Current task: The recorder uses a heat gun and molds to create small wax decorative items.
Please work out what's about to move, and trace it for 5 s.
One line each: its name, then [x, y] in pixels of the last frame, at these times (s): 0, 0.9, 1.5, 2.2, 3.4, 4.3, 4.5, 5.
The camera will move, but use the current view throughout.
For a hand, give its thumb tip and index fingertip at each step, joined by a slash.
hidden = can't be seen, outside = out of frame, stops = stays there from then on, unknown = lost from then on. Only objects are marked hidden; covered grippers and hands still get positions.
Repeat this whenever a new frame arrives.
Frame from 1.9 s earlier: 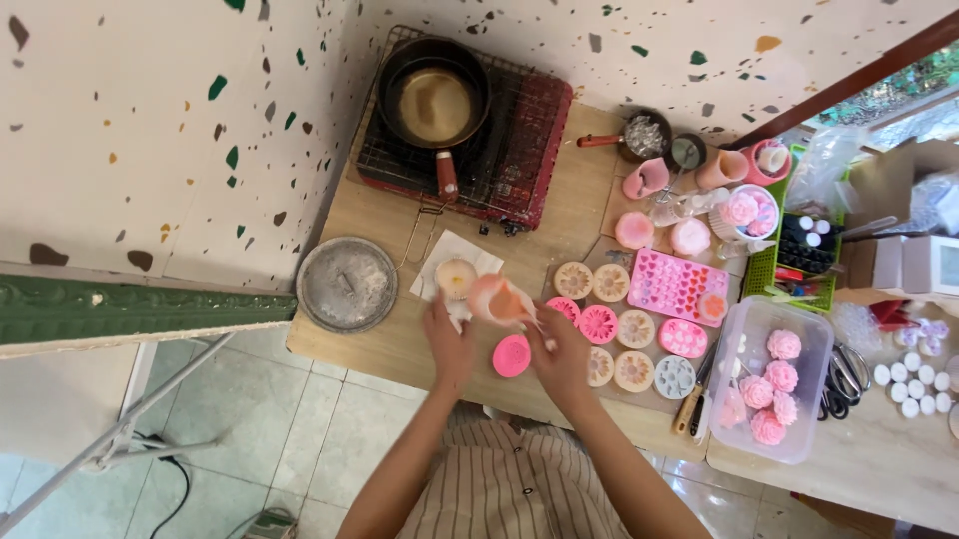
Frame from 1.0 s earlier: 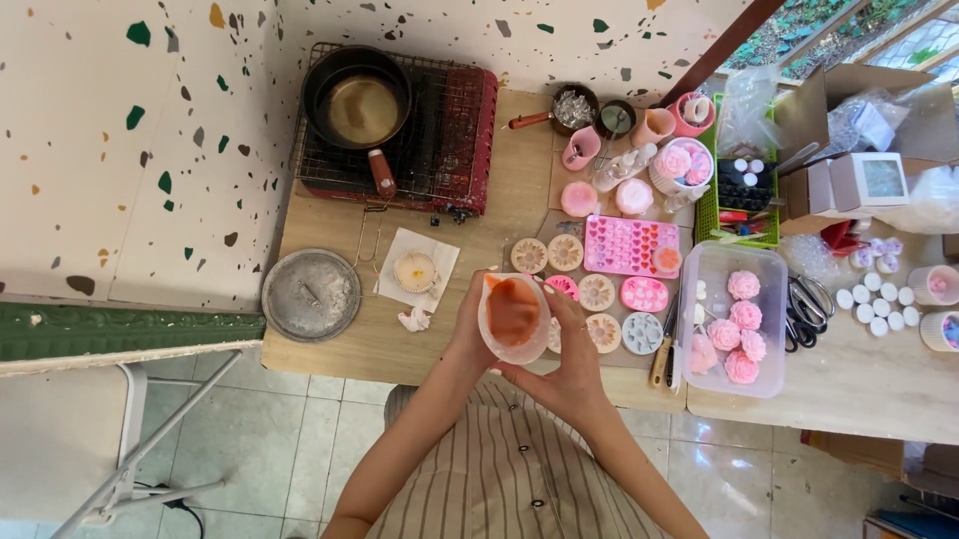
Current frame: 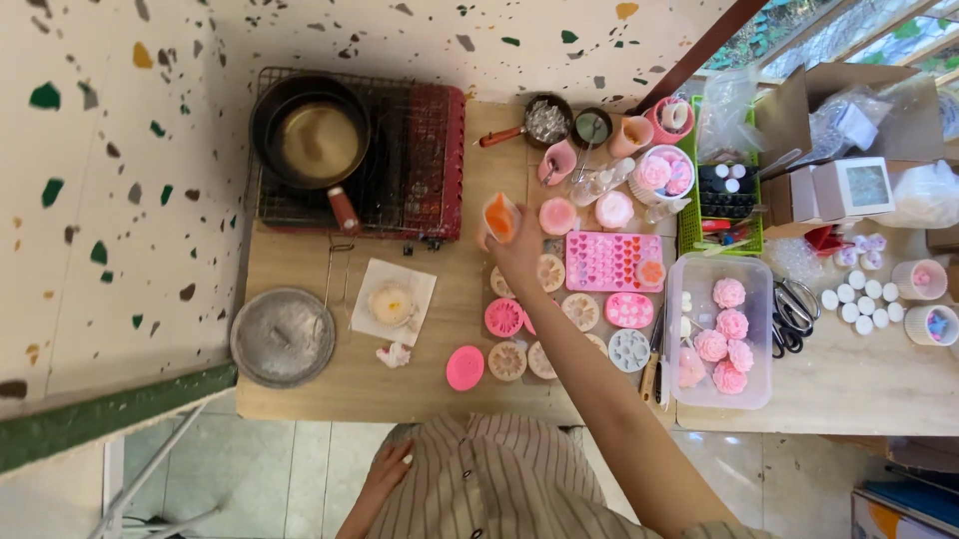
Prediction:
translucent pouring cup with orange wax: [499, 220] [485, 199] stops
pink silicone cup: [557, 163] [557, 163] [557, 163] [551, 191] [469, 361] [479, 425] [484, 392] [494, 385]
long metal spoon: hidden [581, 174] [583, 163] [582, 224] [524, 490] [510, 516] [524, 482] [551, 462]
left hand: [406, 461]/[411, 441] [410, 433]/[403, 437] [422, 394]/[417, 394] [456, 324]/[471, 319] [413, 333]/[465, 332] [493, 395]/[503, 405] [470, 359]/[494, 374] [446, 344]/[496, 361]
right hand: [490, 238]/[519, 207] [577, 181]/[574, 174] [570, 169]/[570, 164] [580, 224]/[574, 202] outside/[527, 513] outside outside/[535, 516] [565, 483]/[553, 474]

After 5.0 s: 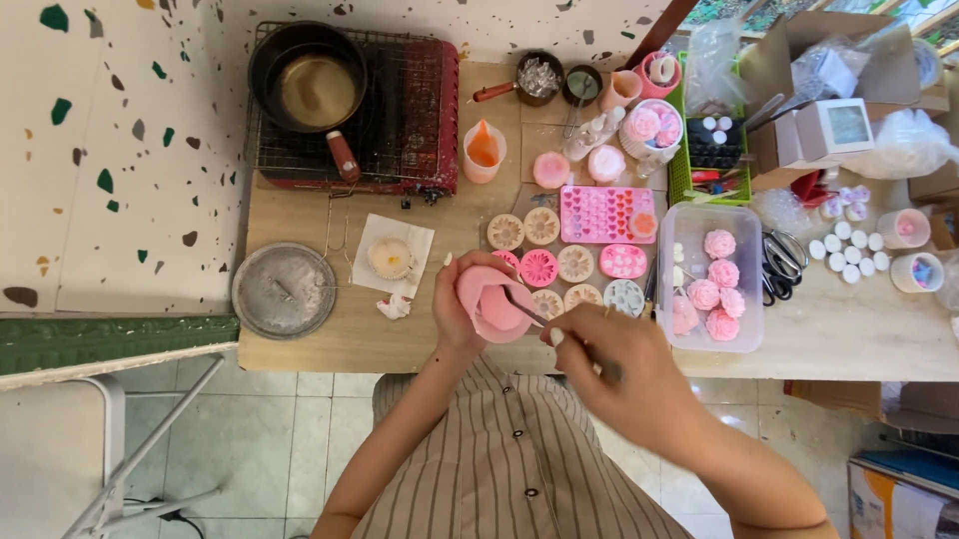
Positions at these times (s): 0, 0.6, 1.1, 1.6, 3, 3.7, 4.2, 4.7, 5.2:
pink silicone cup: [496, 304] [488, 306] [493, 309] [508, 310] [477, 307] [482, 316] [488, 314] [517, 290] [516, 298]
long metal spoon: [551, 328] [538, 348] [541, 351] [528, 333] [568, 331] [551, 359] [580, 343] [569, 338] [578, 344]
left hand: [451, 259]/[499, 272] [435, 251]/[493, 263] [446, 249]/[500, 275] [462, 265]/[505, 276] [414, 261]/[481, 273] [443, 267]/[491, 287] [451, 260]/[501, 285] [508, 285]/[510, 260] [516, 288]/[512, 276]
right hand: [565, 343]/[554, 340] [576, 420]/[558, 375] [595, 426]/[561, 377] [541, 383]/[546, 362] [643, 320]/[588, 335] [599, 353]/[558, 367] [607, 348]/[590, 353] [584, 366]/[575, 349] [593, 373]/[582, 366]

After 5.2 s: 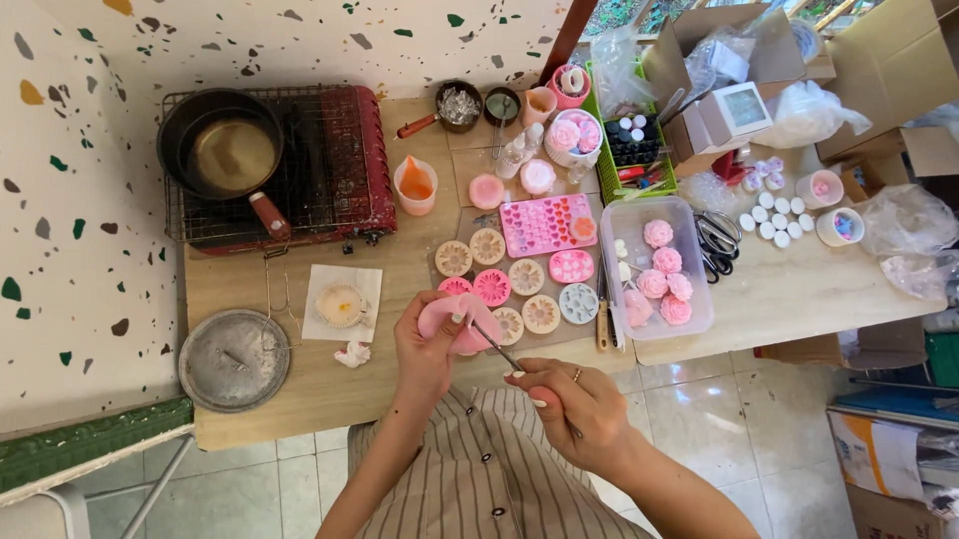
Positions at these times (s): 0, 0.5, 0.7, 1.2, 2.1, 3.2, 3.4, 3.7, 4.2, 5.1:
pink silicone cup: [458, 322] [453, 304] [443, 320] [356, 339] [436, 367] [520, 363] [515, 351] [470, 335] [418, 330] [440, 326]
long metal spoon: [511, 361] [546, 338] [558, 309] [711, 279] [631, 302] stops
small clear cup with pale wax: [340, 305] [340, 305] [340, 305] [340, 305] [340, 305] [373, 294] stops
square white paper napkin: [342, 302] [342, 302] [342, 302] [342, 302] [342, 302] [369, 288] [370, 289] [376, 295] stops
left hand: [457, 312]/[452, 301] [427, 308]/[433, 277] [401, 308]/[437, 278] [344, 318]/[371, 311] [410, 343]/[421, 340] [396, 311]/[352, 288] [400, 308]/[353, 290] [429, 306]/[431, 302] [398, 292]/[427, 303] [413, 315]/[424, 281]
right hand: [530, 386]/[522, 380] [623, 349]/[580, 358] [669, 317]/[617, 330] [714, 293]/[711, 281] [502, 343]/[506, 326] [513, 379]/[530, 339] [506, 369]/[526, 328] [468, 355]/[486, 307] [518, 446]/[496, 418] [438, 351]/[447, 299]

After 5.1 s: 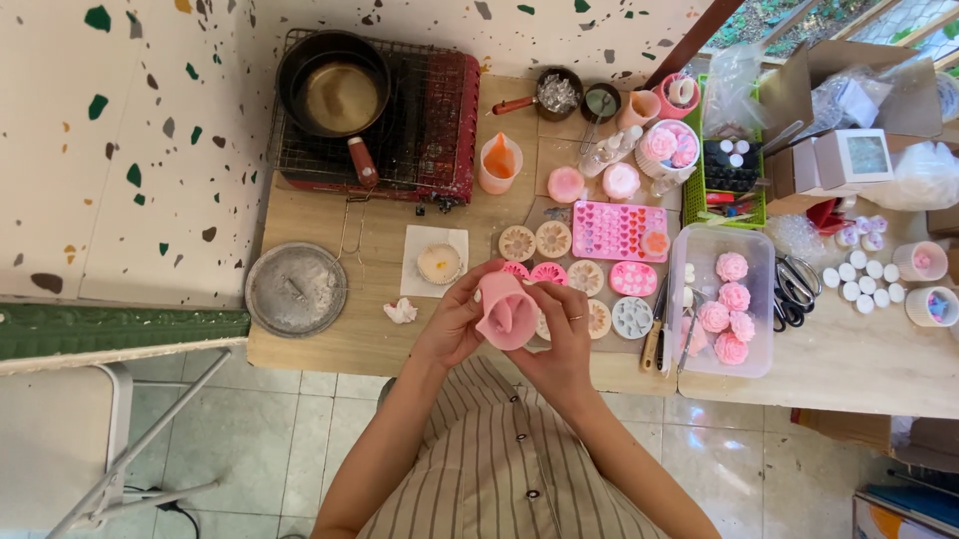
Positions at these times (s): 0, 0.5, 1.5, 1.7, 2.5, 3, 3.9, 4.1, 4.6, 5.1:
pink silicone cup: [506, 311] [542, 324] [754, 267] [745, 256] [687, 221] [604, 293] [509, 148] [504, 150] [502, 132] [534, 131]
left hand: [481, 294]/[497, 264] [473, 307]/[501, 299] [518, 422]/[528, 417] [515, 397]/[517, 398] [582, 304]/[583, 301] [562, 270]/[595, 275] [405, 363]/[450, 343] [396, 375]/[438, 355] [392, 388]/[424, 368] [409, 384]/[436, 365]
right hand: [500, 335]/[525, 287] [525, 328]/[553, 287] [720, 271]/[757, 252] [730, 258]/[759, 236] [671, 243]/[687, 206] [611, 315]/[613, 263] [523, 162]/[516, 121] [514, 159]/[510, 125] [505, 154]/[511, 120] [553, 132]/[540, 124]

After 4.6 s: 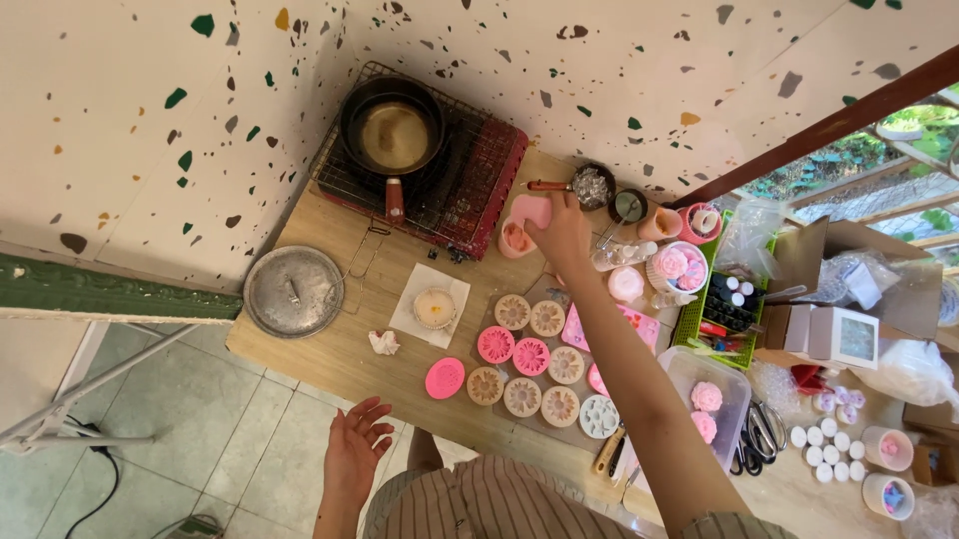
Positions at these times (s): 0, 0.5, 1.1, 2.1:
pink silicone cup: [530, 213] [560, 222] [600, 329] [428, 298]
left hand: [337, 411]/[376, 401] [355, 413]/[388, 403] [514, 392]/[506, 355] [432, 323]/[419, 282]
right hand: [526, 233]/[542, 205] [576, 230]/[568, 217] [610, 310]/[562, 302] [425, 458]/[421, 445]

